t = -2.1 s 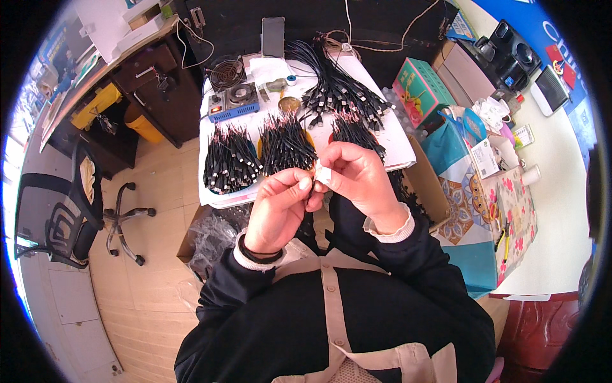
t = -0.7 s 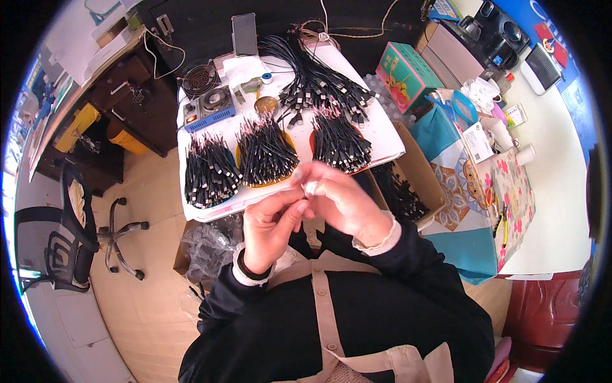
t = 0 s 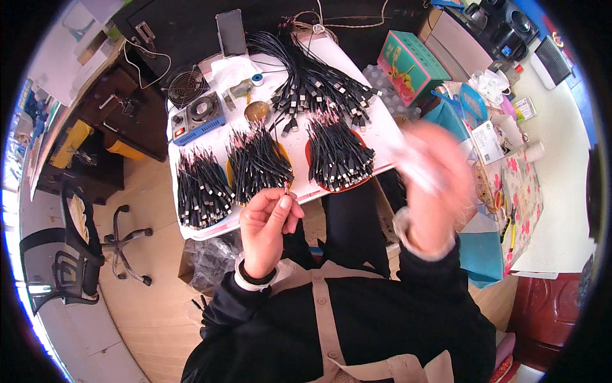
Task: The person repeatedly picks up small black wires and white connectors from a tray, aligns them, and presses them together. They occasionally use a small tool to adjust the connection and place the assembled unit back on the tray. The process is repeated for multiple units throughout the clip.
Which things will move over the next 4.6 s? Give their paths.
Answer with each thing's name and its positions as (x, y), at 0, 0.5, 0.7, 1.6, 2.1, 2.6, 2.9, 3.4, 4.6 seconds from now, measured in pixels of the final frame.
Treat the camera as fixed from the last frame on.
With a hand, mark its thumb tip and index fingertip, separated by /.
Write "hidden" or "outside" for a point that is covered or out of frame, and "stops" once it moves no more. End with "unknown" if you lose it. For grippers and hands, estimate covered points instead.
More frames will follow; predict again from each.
short black cable bunch with stripped ends: (287, 192) (286, 192) (286, 189) (317, 218) (311, 209) (311, 216) (296, 221) (257, 209) (285, 236)
short black cable: hidden (332, 145) (339, 142) (327, 214) (324, 216) (325, 225) hidden hidden hidden
yellow-handled wire stripper pliers: (510, 230) (510, 230) (510, 230) (510, 230) (510, 230) (510, 230) (510, 230) (510, 230) (356, 248)
left hand: (286, 198)/(293, 195) (285, 198)/(291, 197) (285, 194)/(291, 193) (314, 222)/(323, 217) (311, 216)/(314, 212) (306, 218)/(315, 220) (292, 223)/(297, 223) (259, 218)/(262, 218) (302, 236)/(304, 232)
right hand: (398, 170)/(395, 156) (335, 132)/(342, 134) (341, 130)/(348, 132) (340, 204)/(333, 195) (337, 211)/(338, 203) (332, 218)/(338, 209) (333, 218)/(333, 213) (435, 186)/(437, 184) (375, 285)/(348, 243)

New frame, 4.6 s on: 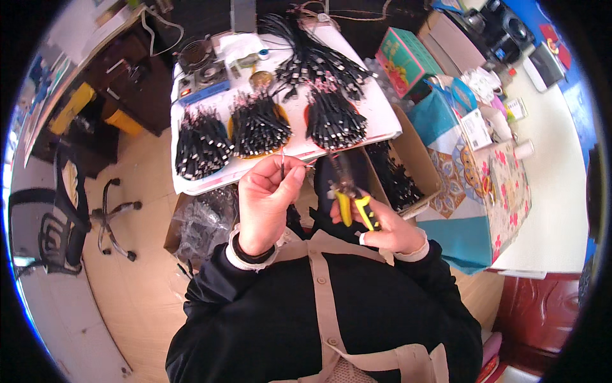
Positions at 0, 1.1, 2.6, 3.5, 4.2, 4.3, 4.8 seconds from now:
short black cable bunch with stripped ends: (283, 169) (264, 176) (271, 178) (307, 176) (341, 173) (337, 175) (312, 189)
yellow-handled wire stripper pliers: (350, 194) (319, 196) (325, 200) (487, 180) (500, 204) stops
left hand: (300, 170)/(301, 167) (282, 173)/(282, 174) (286, 181)/(294, 181) (299, 181)/(313, 178) (335, 177)/(336, 177) (330, 180)/(330, 178) (306, 186)/(319, 195)
right hand: (368, 238)/(342, 195) (344, 235)/(316, 195) (344, 232)/(327, 205) (479, 184)/(478, 182) (427, 176)/(422, 162) (378, 182)/(369, 170) (326, 186)/(325, 177)

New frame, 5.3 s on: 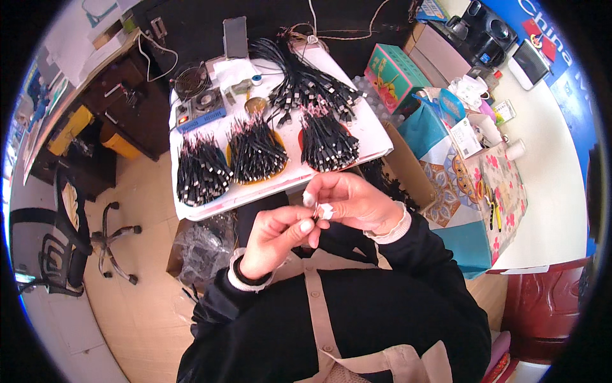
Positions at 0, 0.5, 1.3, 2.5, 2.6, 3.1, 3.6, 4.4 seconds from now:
short black cable bunch with stripped ends: (316, 216) (293, 187) (262, 139) (276, 187) (280, 173) (316, 187) stops
long black USB cable: hidden hidden (361, 98) (293, 191) (289, 193) (304, 211) (302, 217) (305, 220)
left hand: (310, 222)/(324, 220) (290, 192)/(296, 195) (261, 143)/(272, 136) (277, 190)/(289, 190) (281, 181)/(292, 176) (310, 188)/(319, 193) (305, 189)/(316, 190) (307, 196)/(318, 193)
right hand: (324, 208)/(317, 204) (323, 95)/(323, 96) (334, 71)/(337, 69) (307, 168)/(302, 161) (306, 174)/(302, 165) (332, 182)/(326, 173) (326, 181)/(323, 176) (328, 183)/(319, 179)

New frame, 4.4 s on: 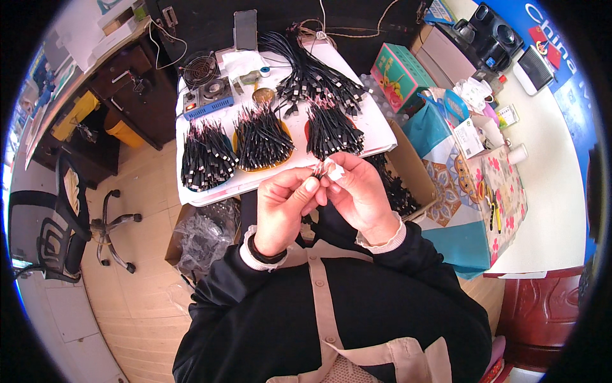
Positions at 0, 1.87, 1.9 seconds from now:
short black cable bunch with stripped ends: (318, 175) (324, 188) (324, 188)
left hand: (314, 181)/(324, 179) (321, 191)/(331, 193) (321, 192)/(330, 193)

